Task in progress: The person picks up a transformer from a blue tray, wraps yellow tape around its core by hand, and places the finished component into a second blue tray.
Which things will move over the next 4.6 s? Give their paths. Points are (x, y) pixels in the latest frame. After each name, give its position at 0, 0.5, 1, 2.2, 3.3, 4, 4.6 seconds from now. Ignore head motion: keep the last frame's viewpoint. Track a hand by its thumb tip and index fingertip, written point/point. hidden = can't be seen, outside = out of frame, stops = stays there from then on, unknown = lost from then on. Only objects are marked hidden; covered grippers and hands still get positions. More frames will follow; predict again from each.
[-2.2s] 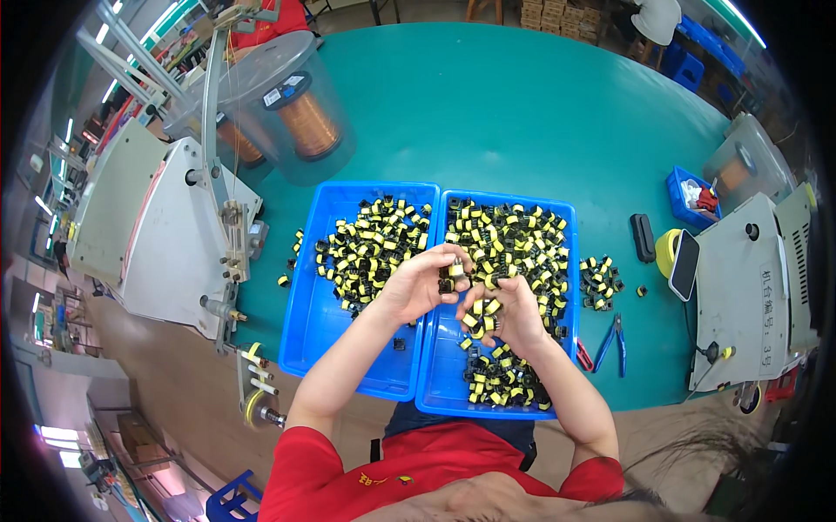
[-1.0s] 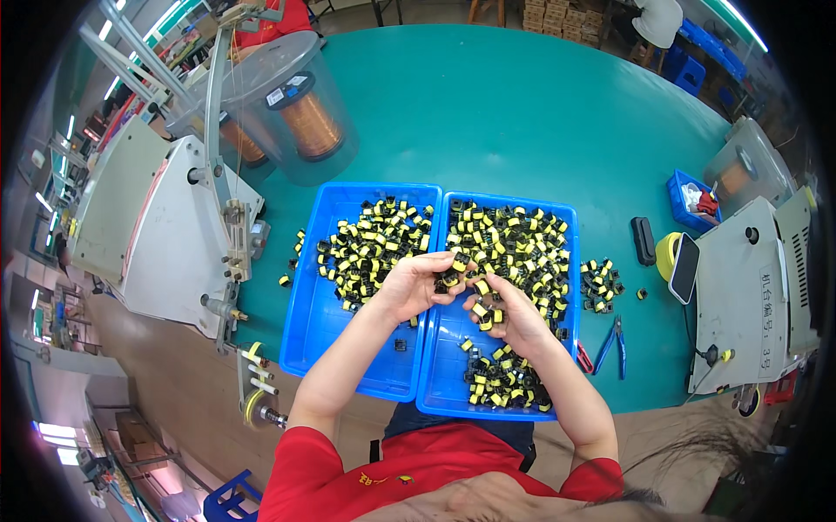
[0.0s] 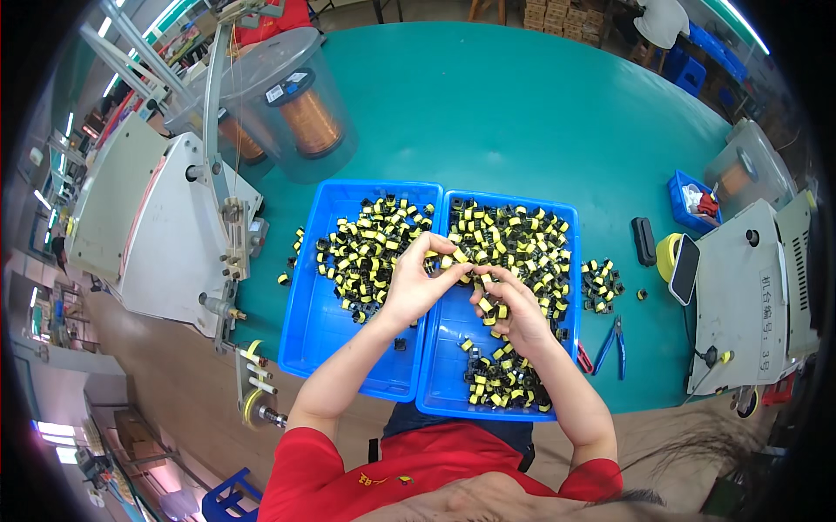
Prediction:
handful of yellow-taped black transformers: (491, 303) (491, 303) (489, 303) (493, 299) (495, 290) (491, 291) (486, 285)
small bunch of yellow-taped black transformers: (443, 265) (379, 225) hidden hidden hidden hidden hidden
left hand: (467, 269)/(451, 256) (393, 225)/(382, 204) (472, 275)/(482, 270) (479, 296)/(485, 273) (481, 295)/(479, 271) (460, 266)/(462, 243) (475, 288)/(477, 266)
right hand: (491, 284)/(478, 270) (484, 283)/(476, 263) (483, 283)/(473, 261) (499, 270)/(488, 276) (473, 295)/(481, 263) (499, 277)/(483, 272) (501, 290)/(485, 259)

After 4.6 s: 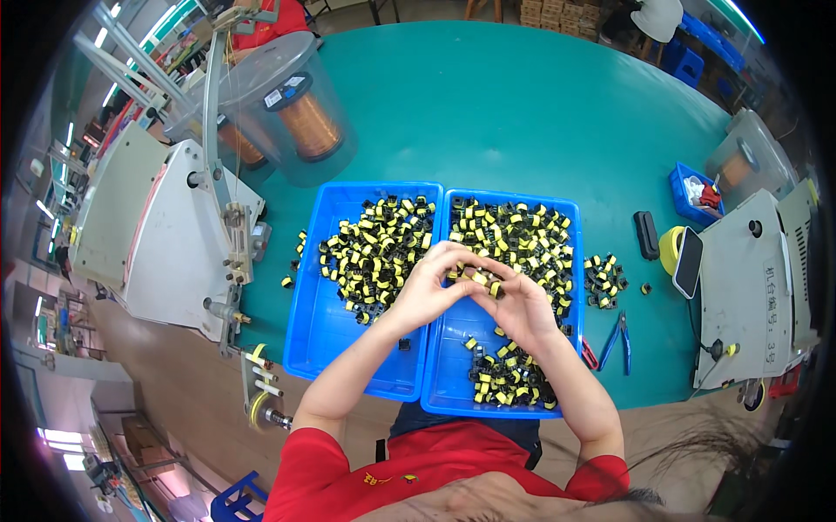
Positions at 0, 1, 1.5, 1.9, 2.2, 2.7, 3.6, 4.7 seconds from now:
black transformer with yellow tape: hidden (482, 272) (453, 250) (452, 247) (476, 275) (484, 271) (487, 270) (490, 282)
left hand: (477, 287)/(479, 264) (482, 285)/(484, 261) (444, 247)/(451, 235) (443, 248)/(453, 228) (477, 275)/(491, 255) (478, 276)/(479, 260) (477, 278)/(477, 272) (481, 284)/(487, 274)
right hand: (503, 287)/(486, 257) (504, 263)/(465, 276) (504, 266)/(472, 285) (496, 274)/(482, 276) (484, 288)/(492, 271) (494, 280)/(498, 269) (495, 282)/(502, 265) (499, 284)/(505, 277)

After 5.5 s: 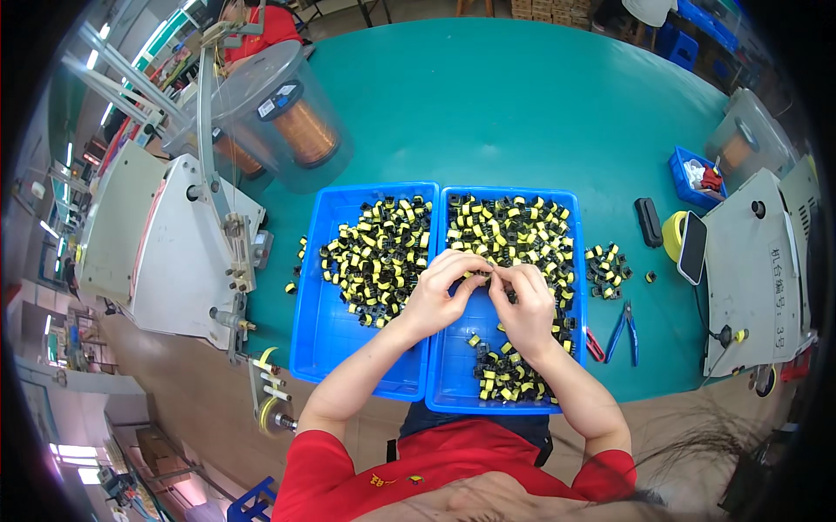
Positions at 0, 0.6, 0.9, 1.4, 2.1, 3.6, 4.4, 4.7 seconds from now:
black transformer with yellow tape: (489, 277) (487, 277) (465, 255) (488, 274) (487, 276) (472, 273) (478, 283) (482, 280)
strip of yellow tape: hidden hidden hidden hidden (488, 276) (496, 274) (506, 279) (507, 278)
left hand: (478, 277)/(485, 267) (480, 280)/(481, 265) (464, 262)/(463, 250) (481, 278)/(482, 266) (476, 277)/(486, 261) (466, 269)/(472, 257) (474, 289)/(481, 269) (476, 286)/(484, 267)
right hand: (496, 278)/(498, 270) (497, 282)/(502, 280) (490, 296)/(494, 288) (494, 279)/(499, 269) (498, 277)/(499, 281) (504, 273)/(512, 274) (485, 285)/(518, 271) (488, 283)/(517, 272)

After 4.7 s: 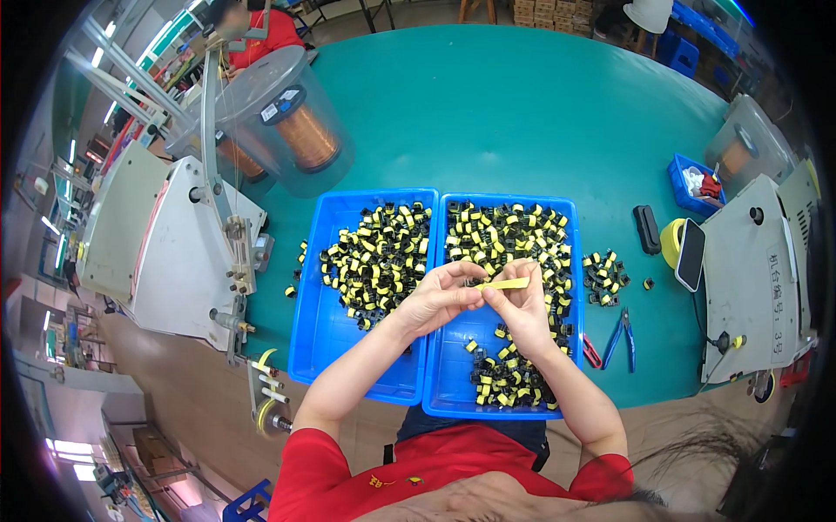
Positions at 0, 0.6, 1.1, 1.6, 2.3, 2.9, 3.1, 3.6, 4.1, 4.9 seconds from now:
strip of yellow tape: (504, 284) (510, 287) (508, 285) (506, 283) (498, 285) (502, 294) (504, 293) (502, 285) (501, 285) (485, 284)
right hand: (485, 289)/(514, 278) (491, 286)/(516, 284) (495, 283)/(518, 281) (489, 287)/(514, 280) (492, 285)/(512, 283) (497, 289)/(515, 295) (496, 289)/(516, 294) (493, 284)/(512, 284) (495, 285)/(508, 283) (494, 282)/(503, 280)

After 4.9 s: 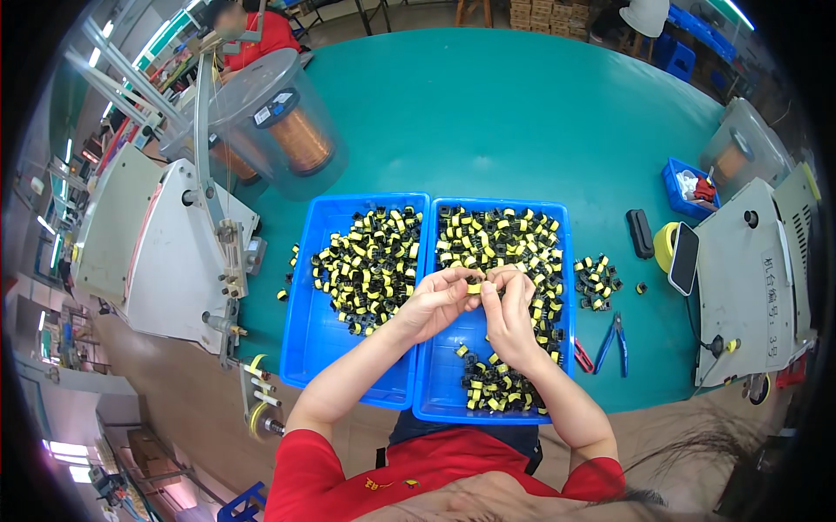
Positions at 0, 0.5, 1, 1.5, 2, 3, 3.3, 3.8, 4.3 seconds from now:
black transformer with yellow tape: (474, 286) (472, 287) (473, 284) (473, 279) (451, 263) hidden hidden hidden hidden
left hand: (460, 282)/(479, 271) (462, 283)/(484, 271) (464, 279)/(482, 270) (472, 289)/(474, 269) (437, 260)/(454, 241) (374, 230)/(368, 215) (409, 243)/(408, 238) stops
right hand: (484, 287)/(493, 285) (483, 286)/(486, 289) (477, 290)/(484, 292) (478, 287)/(487, 291) (463, 323)/(475, 309) (471, 384)/(457, 339) (456, 372)/(451, 333) (449, 360)/(446, 337) (450, 360)/(445, 334)

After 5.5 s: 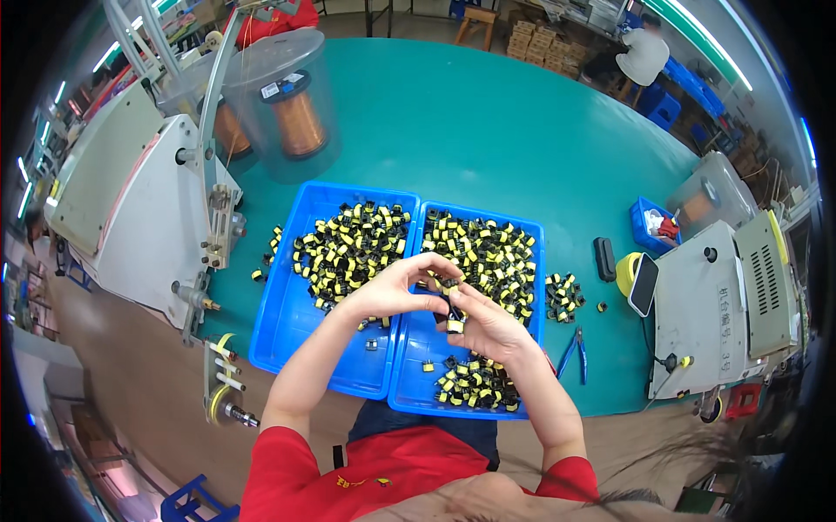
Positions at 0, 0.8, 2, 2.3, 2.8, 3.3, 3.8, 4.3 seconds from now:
handful of yellow-taped black transformers: (452, 311) (485, 303) (479, 310) (478, 310) (475, 317) (488, 308) stops
left hand: (447, 308)/(458, 272) (452, 296)/(458, 269) (449, 287)/(462, 270) (434, 260)/(460, 260) (461, 306)/(461, 280) (451, 275)/(465, 270) (466, 295)/(467, 293) (460, 290)/(468, 272)
right hand: (453, 293)/(440, 284) (503, 280)/(470, 279) (490, 287)/(473, 279) (485, 288)/(470, 277) (475, 293)/(459, 278) (498, 283)/(488, 264) (490, 293)/(476, 268) (487, 284)/(474, 275)

